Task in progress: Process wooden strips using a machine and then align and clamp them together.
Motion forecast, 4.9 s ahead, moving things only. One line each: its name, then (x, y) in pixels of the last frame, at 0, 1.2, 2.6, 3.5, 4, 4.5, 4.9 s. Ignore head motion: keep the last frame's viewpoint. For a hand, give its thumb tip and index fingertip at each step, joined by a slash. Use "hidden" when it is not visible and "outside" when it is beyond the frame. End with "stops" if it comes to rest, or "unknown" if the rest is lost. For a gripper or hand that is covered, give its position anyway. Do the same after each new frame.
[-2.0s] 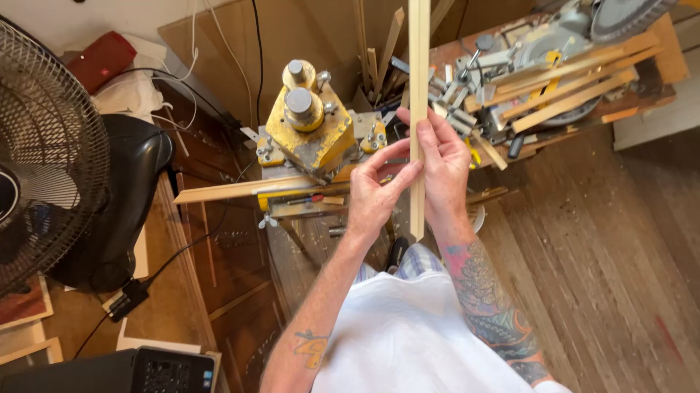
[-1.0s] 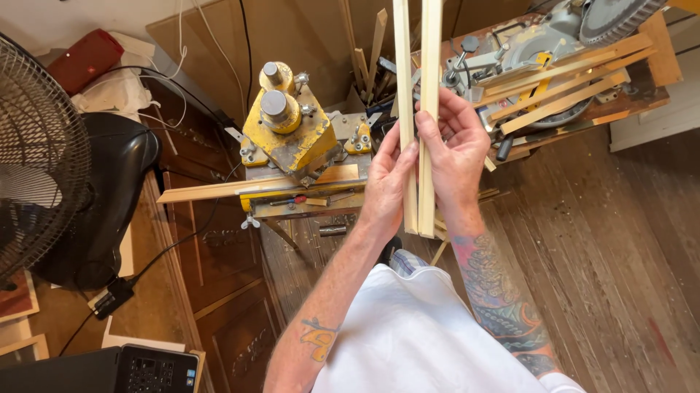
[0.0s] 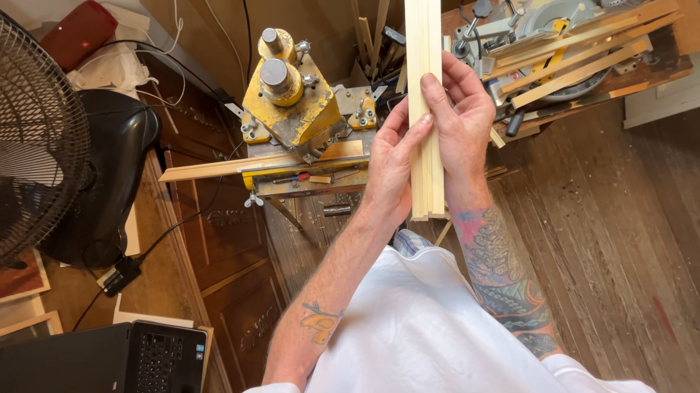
long pale wooden strip: (417, 109) (427, 123) (409, 125) (411, 129) (416, 126) (435, 119) (428, 122)
long pale wooden strip: (433, 109) (429, 100) (451, 63) (428, 60) (441, 68) stops
small wooden spacer block: (319, 179) (319, 179) (319, 179) (319, 179) (341, 149) (365, 116) (366, 126)
left hand: (429, 119)/(425, 91) (391, 144)/(391, 129) (378, 166)/(370, 135) (380, 164)/(372, 140) (384, 167)/(368, 151) (381, 165)/(375, 138) (380, 169)/(369, 138)
right hand: (425, 80)/(437, 56) (449, 129)/(447, 117) (472, 106)/(479, 93) (445, 88)/(446, 78) (384, 166)/(372, 148) (379, 124)/(371, 120) (380, 130)/(372, 129)

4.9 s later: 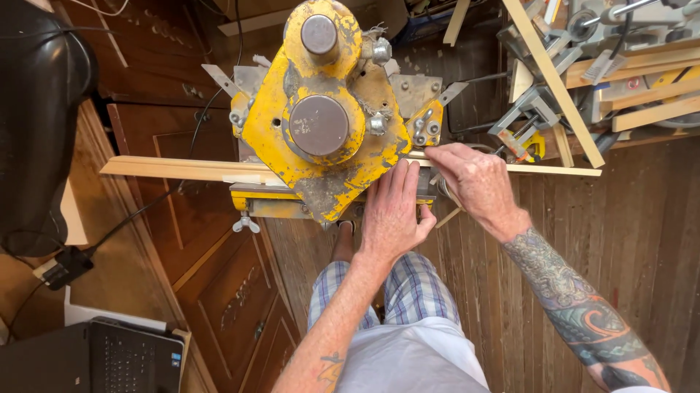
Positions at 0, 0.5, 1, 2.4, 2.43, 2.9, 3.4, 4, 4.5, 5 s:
long pale wooden strip: (510, 168) (498, 169) (498, 167) (511, 174) (512, 172) (526, 178) (509, 169) (497, 166) stops
small wooden spacer block: (418, 155) (410, 162) (407, 162) (442, 165) (443, 165) (431, 163) (428, 162) hidden hidden hidden
right hand: (436, 161)/(424, 155) (423, 170)/(406, 155) (417, 167)/(409, 157) (437, 173)/(435, 159) (438, 171)/(435, 159) (443, 161)/(437, 155) (437, 170)/(427, 160) (428, 173)/(407, 160) (413, 168)/(396, 161) (412, 165)/(401, 163)

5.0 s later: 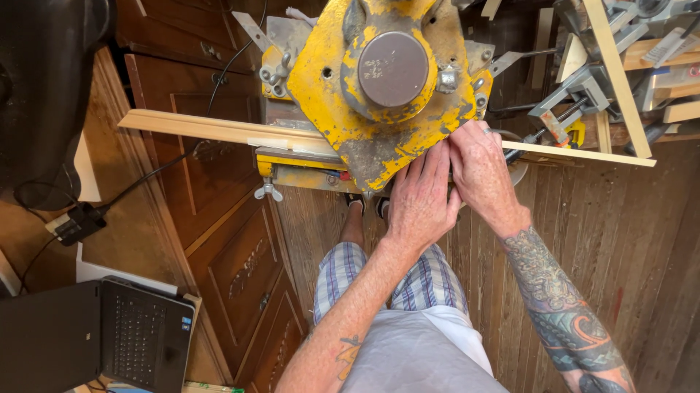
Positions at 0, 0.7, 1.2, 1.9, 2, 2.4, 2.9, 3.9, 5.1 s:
long pale wooden strip: (545, 150) (541, 149) (547, 149) (546, 155) (547, 155) (552, 156) (544, 159) (544, 156) (672, 284)
left hand: (454, 185)/(447, 139) (453, 185)/(448, 140) (442, 181)/(445, 142) (440, 170)/(445, 147) (441, 165)/(444, 146) (453, 164)/(447, 141) (450, 170)/(448, 144) (447, 164)/(443, 158) (541, 308)/(525, 265)
right hand: (451, 143)/(438, 140) (454, 141)/(441, 139) (445, 145)/(438, 141) (433, 140)/(440, 142) (432, 140)/(439, 139) (434, 143)/(437, 139) (435, 144)/(432, 135) (442, 141)/(439, 142) (568, 275)/(568, 284)

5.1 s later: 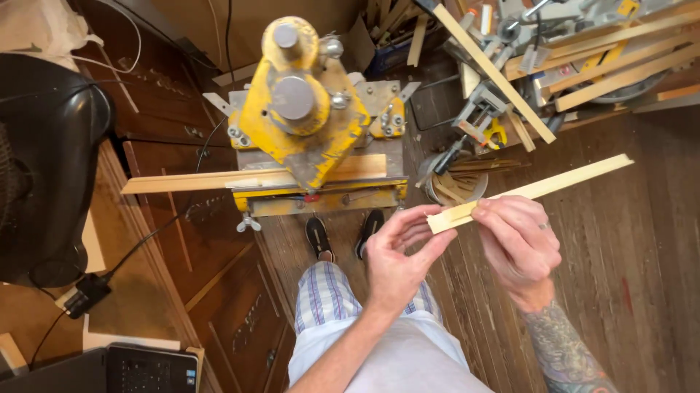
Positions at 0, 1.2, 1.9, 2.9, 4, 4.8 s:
long pale wooden strip: (533, 191) (457, 138) stops
left hand: (456, 237)/(437, 208) (405, 187)/(380, 151) stops
right hand: (472, 210)/(472, 215) (393, 147)/(379, 147) (391, 150)/(379, 151) (393, 143)/(384, 148) (390, 146)/(373, 144) (392, 144)/(381, 146)

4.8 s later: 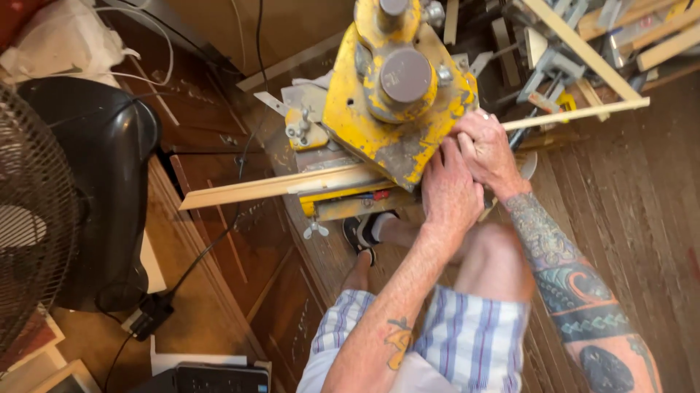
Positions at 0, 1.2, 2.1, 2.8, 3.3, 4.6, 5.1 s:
long pale wooden strip: (544, 119) outside outside outside (532, 258) (645, 265) outside
long pale wooden strip: (577, 47) (577, 47) (577, 47) (577, 47) (577, 47) (557, 54) outside
small wooden spacer block: hidden outside outside (619, 292) (497, 252) (453, 165) (453, 165)
left hand: (477, 184)/(451, 142) outside outside (563, 312)/(536, 269) (480, 252)/(475, 231) (527, 208)/(534, 190) (625, 139)/(635, 122)
right hand: (462, 133)/(449, 137) outside outside (623, 275)/(614, 277) (509, 262)/(506, 251) (555, 55)/(565, 45) outside

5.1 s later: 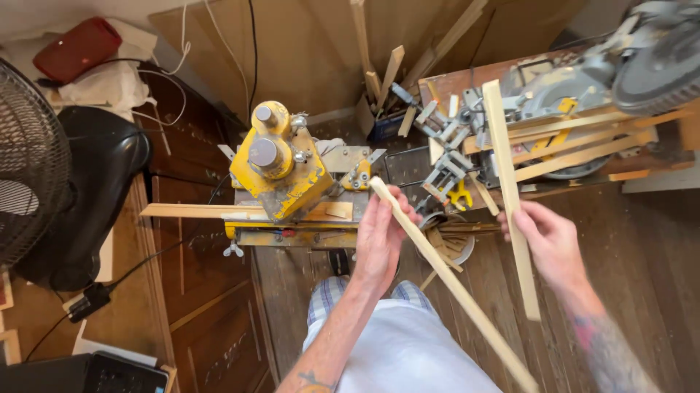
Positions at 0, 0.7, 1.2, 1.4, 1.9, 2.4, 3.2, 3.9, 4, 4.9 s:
long pale wooden strip: (451, 282) (418, 271) (427, 292) (427, 297) (403, 261) (413, 287) (409, 290) (400, 281) (394, 255) (387, 282)
long pale wooden strip: (512, 200) (441, 274) (523, 290) (491, 292) (422, 276) (438, 298) (428, 301) (418, 291) (410, 265) (404, 295)
left hand: (386, 201)/(398, 193) (385, 199)/(396, 174) (407, 209)/(424, 180) (400, 206)/(421, 180) (400, 217)/(409, 156) (416, 242)/(431, 173) (395, 235)/(416, 185) (389, 199)/(399, 176) (384, 175)/(394, 147) (382, 230)/(410, 206)
right hand: (512, 216)/(502, 207) (445, 310)/(455, 277) (520, 282)/(513, 271) (505, 319)/(480, 301) (424, 308)/(435, 291) (436, 311)/(437, 268) (427, 313)/(437, 278) (412, 288)/(425, 249) (409, 272)/(421, 233) (408, 303)/(423, 264)

